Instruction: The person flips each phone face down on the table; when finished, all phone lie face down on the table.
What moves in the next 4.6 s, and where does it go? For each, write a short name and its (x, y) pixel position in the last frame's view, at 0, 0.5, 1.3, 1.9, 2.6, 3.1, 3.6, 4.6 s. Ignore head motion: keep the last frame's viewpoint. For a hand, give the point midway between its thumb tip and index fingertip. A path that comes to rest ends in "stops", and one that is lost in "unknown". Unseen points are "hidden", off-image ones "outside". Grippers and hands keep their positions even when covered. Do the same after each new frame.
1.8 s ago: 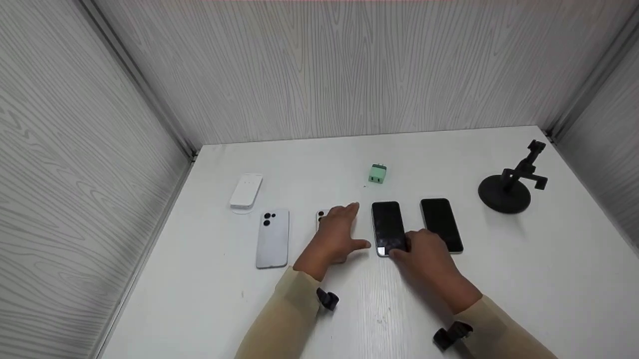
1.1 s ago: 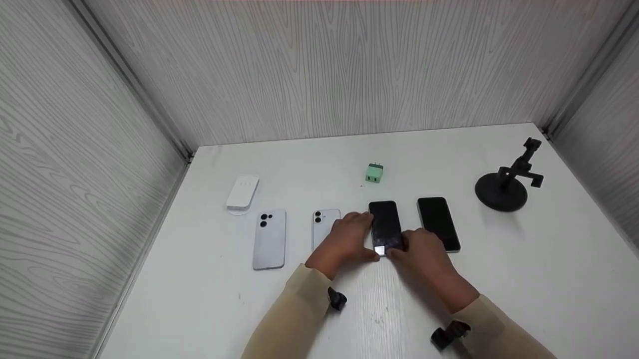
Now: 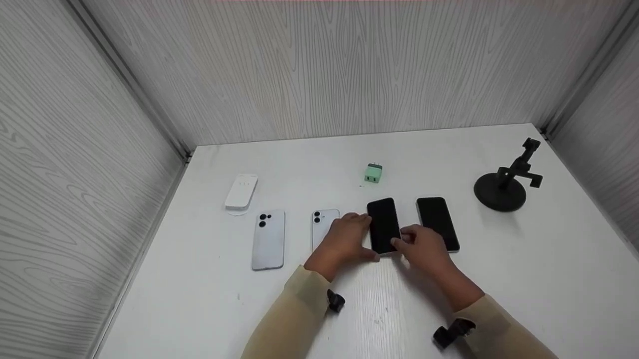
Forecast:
left hand: (370, 231) (378, 239) (379, 232) (381, 187) (384, 197) (374, 193) (373, 192) (373, 200)
right hand: (392, 232) (392, 228) (394, 232) (394, 231) (390, 232) (383, 241) (398, 233) (399, 235)

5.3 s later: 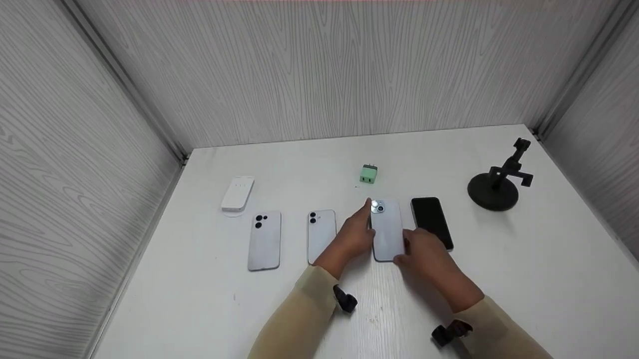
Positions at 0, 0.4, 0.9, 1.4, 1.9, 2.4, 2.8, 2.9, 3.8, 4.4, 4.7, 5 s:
mint green phone: (431, 221) (431, 221) (431, 221) (431, 221) (431, 221) (431, 221) (431, 221) (431, 221) (431, 223) (434, 221) (436, 222) (445, 222)
right hand: (395, 245) (395, 246) (395, 249) (394, 248) (393, 250) (403, 248) (429, 229) (437, 231) (432, 241) (442, 238) (449, 236) (460, 232)

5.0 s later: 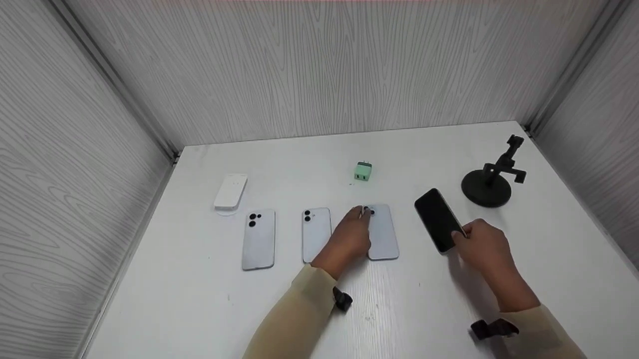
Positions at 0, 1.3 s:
mint green phone: (439, 219) (453, 220)

